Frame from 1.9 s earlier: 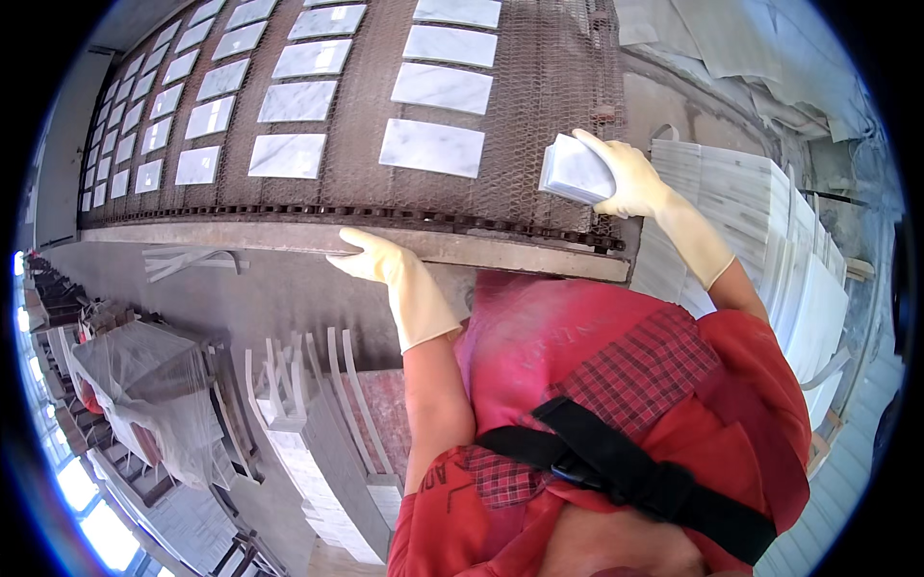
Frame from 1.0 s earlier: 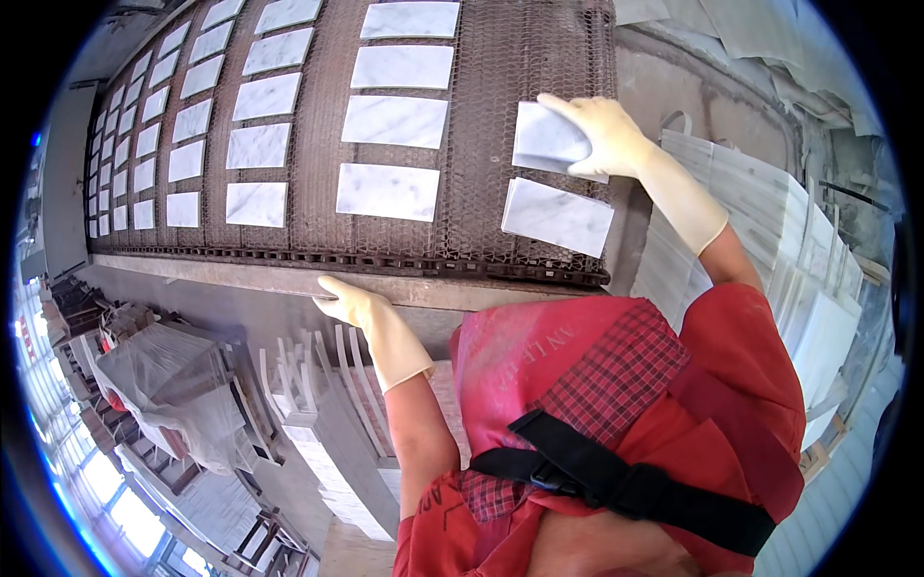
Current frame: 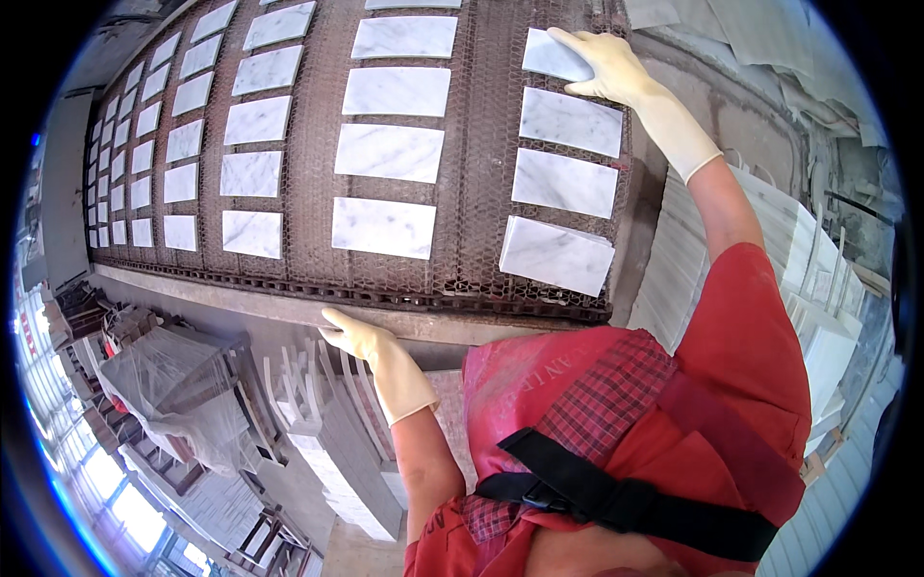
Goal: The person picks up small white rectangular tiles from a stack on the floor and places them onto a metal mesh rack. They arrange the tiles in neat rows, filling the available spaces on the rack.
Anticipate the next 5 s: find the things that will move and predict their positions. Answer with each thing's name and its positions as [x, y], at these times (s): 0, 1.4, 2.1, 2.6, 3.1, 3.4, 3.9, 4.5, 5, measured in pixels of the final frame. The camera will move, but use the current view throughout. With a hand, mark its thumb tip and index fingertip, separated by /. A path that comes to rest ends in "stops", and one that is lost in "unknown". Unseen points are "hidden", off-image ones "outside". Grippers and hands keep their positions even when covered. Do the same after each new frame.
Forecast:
stack of white marble tiles: [563, 56] [580, 198] [563, 15] [560, 14] outside outside outside outside [600, 57]
left hand: [323, 310]/[322, 326] [335, 300]/[330, 315] [335, 316]/[331, 326] [337, 318]/[332, 325] [340, 322]/[334, 332] [344, 323]/[336, 331] [346, 319]/[339, 327] [349, 322]/[342, 333] [351, 313]/[345, 331]
right hand: [570, 82]/[552, 31] [587, 237]/[580, 149] [582, 44]/outside [577, 41]/outside [580, 0]/outside outside [594, 6]/outside [583, 3]/outside [546, 10]/outside

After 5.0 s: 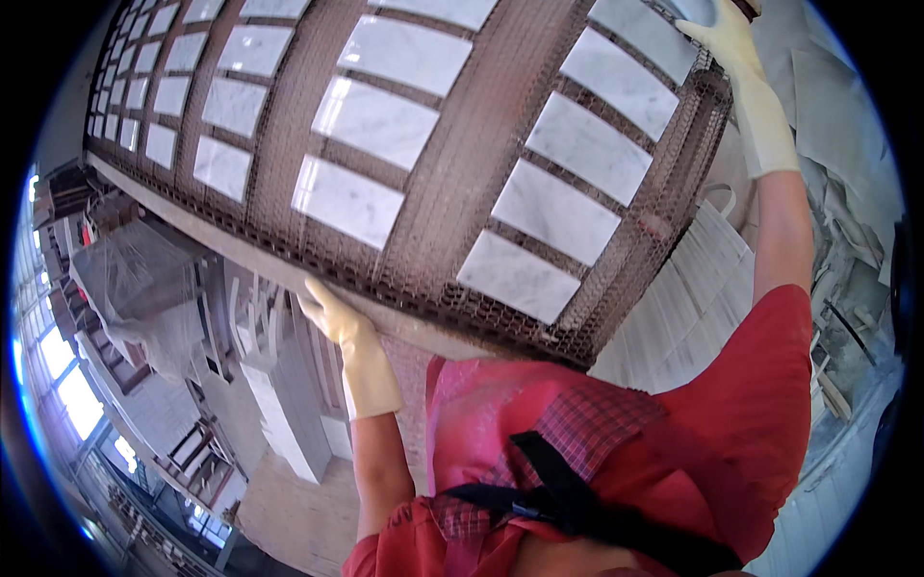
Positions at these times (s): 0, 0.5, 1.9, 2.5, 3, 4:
stack of white marble tiles: [667, 83] [649, 243] [522, 248] [649, 234] [642, 228] [639, 228]
left hand: [307, 279]/[301, 290] [314, 268]/[306, 273] [408, 328]/[409, 322] [409, 314]/[408, 309] [413, 310]/[415, 307] [416, 305]/[417, 305]
right hand: [622, 8]/outside [618, 277]/[674, 195] [533, 276]/[518, 226] [626, 253]/[672, 223] [622, 250]/[665, 220] [617, 249]/[663, 219]

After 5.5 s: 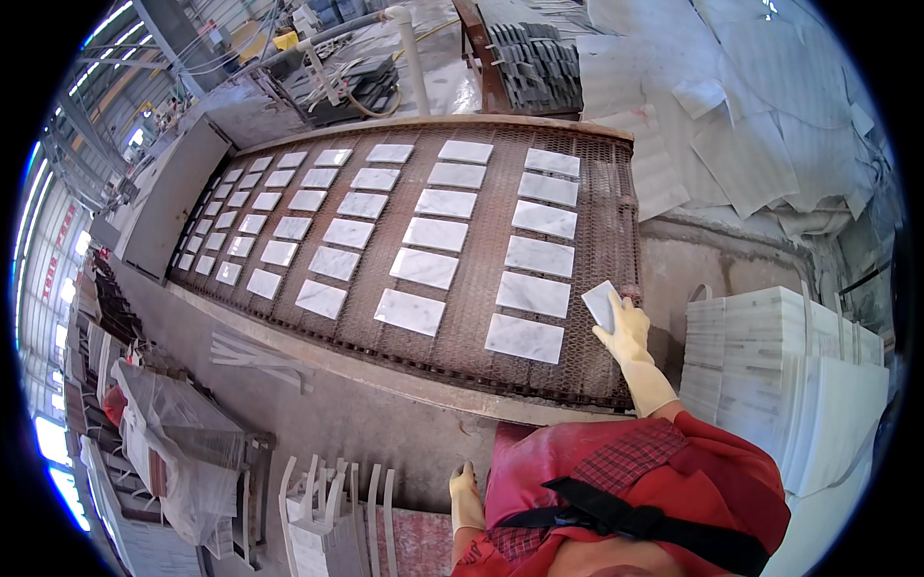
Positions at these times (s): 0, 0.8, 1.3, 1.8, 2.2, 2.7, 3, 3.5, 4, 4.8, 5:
stack of white marble tiles: [602, 306] [599, 307] [598, 306] [597, 302] [609, 311] [609, 322] [609, 323] [608, 322] [608, 323] [621, 319] [634, 319]
left hand: [469, 459]/[469, 461] [474, 464]/[474, 466] [478, 467]/[477, 469] [480, 466]/[478, 468] [483, 468]/[481, 471] [484, 465]/[481, 467] [489, 462]/[485, 464] [490, 464]/[487, 466] [491, 465]/[485, 466] [492, 475]/[484, 475] [493, 478]/[492, 480]
right hand: [598, 331]/[613, 293] [595, 331]/[610, 293] [595, 330]/[609, 292] [596, 325]/[610, 284] [611, 338]/[622, 288] [612, 349]/[619, 303] [611, 351]/[617, 306] [610, 350]/[617, 305] [611, 351]/[617, 305] [625, 345]/[625, 298] [639, 345]/[634, 300]

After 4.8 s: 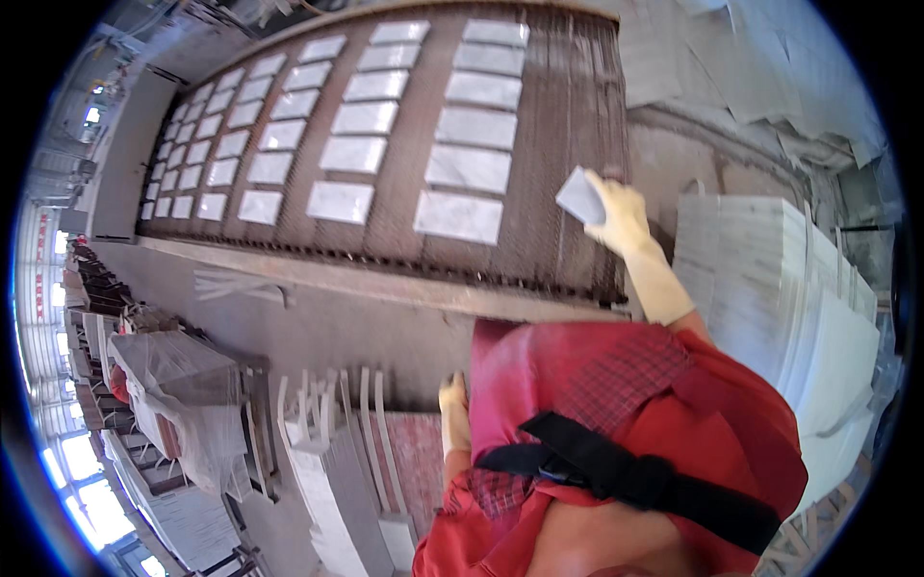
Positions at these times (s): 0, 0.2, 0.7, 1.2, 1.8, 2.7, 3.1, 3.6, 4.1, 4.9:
stack of white marble tiles: [583, 198] [599, 199] [586, 237] [580, 236] [580, 243] [585, 247] [585, 247] hidden hidden hidden
left hand: [459, 369]/[453, 369] [461, 373]/[462, 374] [469, 378]/[466, 380] [473, 378]/[469, 381] [477, 366]/[471, 369] [482, 433]/[483, 432] [492, 439]/[495, 437] [481, 443]/[485, 442] [472, 456]/[480, 450] [442, 489]/[448, 484]
right hand: [589, 227]/[586, 174] [605, 229]/[597, 176] [596, 262]/[573, 213] [592, 258]/[567, 217] [562, 245]/[549, 218] [441, 374]/[413, 365] [448, 376]/[419, 372] [414, 388]/[392, 396] [378, 446]/[366, 454] [344, 515]/[334, 525]

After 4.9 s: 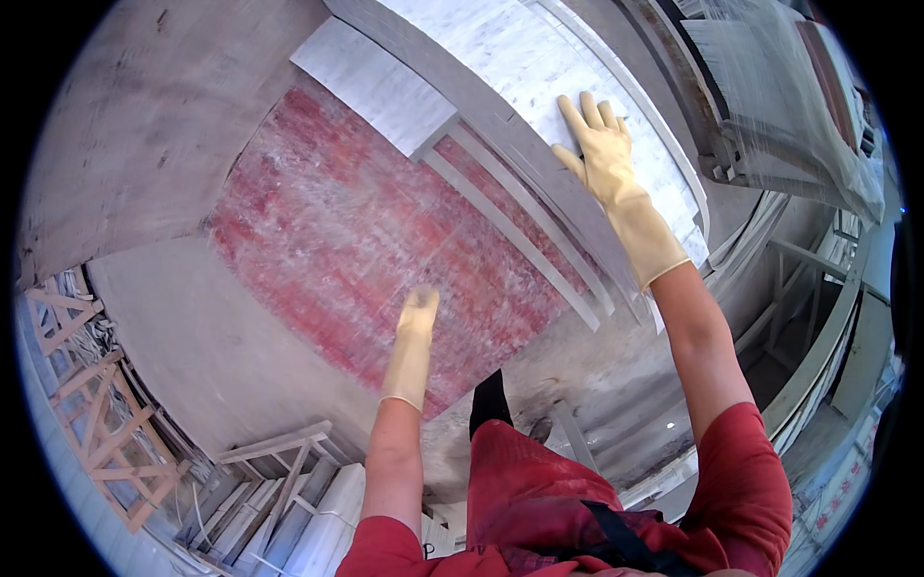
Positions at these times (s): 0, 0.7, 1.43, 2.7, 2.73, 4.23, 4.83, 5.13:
stack of white marble tiles: hidden [419, 120] [409, 117] [501, 347] [506, 358] [657, 547] outside outside
left hand: [434, 288]/[428, 285] [429, 154]/[410, 123] [433, 162]/[413, 129] [510, 353]/[494, 333] [515, 366]/[499, 345] [660, 549]/[657, 525] [652, 532]/[646, 520] [645, 516]/[639, 502]
right hand: [562, 150]/[567, 104] [559, 161]/[560, 107] [559, 162]/[560, 108] [557, 149]/[561, 102] [557, 148]/[561, 102] [671, 555]/[674, 534] outside/[631, 571] outside/[628, 563]

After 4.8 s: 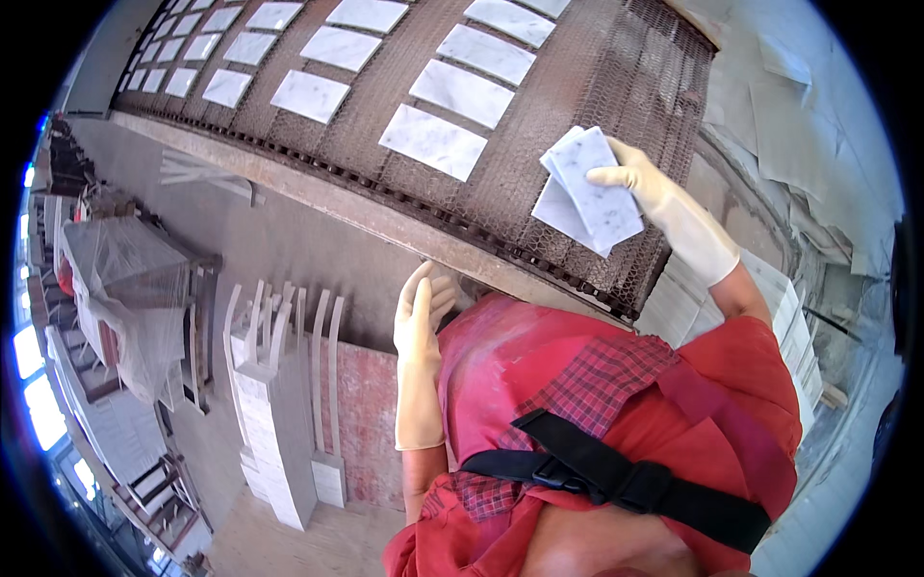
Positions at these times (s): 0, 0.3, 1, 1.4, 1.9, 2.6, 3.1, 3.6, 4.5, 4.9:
stack of white marble tiles: [593, 186] [596, 175] [596, 172] [580, 155] [583, 155] [588, 114] [604, 80] [603, 83] [638, 57] [638, 57]
left hand: [419, 279]/[426, 266] [408, 299]/[411, 289] [414, 332]/[415, 330] [424, 344]/[424, 344] [427, 346]/[424, 344] [427, 363]/[421, 362] [430, 361]/[423, 359] [434, 359]/[424, 355] [441, 352]/[433, 348] [438, 352]/[429, 348]
right hand: [589, 179]/[575, 143] [592, 174]/[572, 135] [588, 166]/[584, 139] [582, 188]/[587, 120] [586, 181]/[581, 106] [592, 145]/[582, 83] [603, 108]/[601, 53] [601, 108]/[599, 55] [610, 97]/[617, 57] [564, 206]/[562, 141]

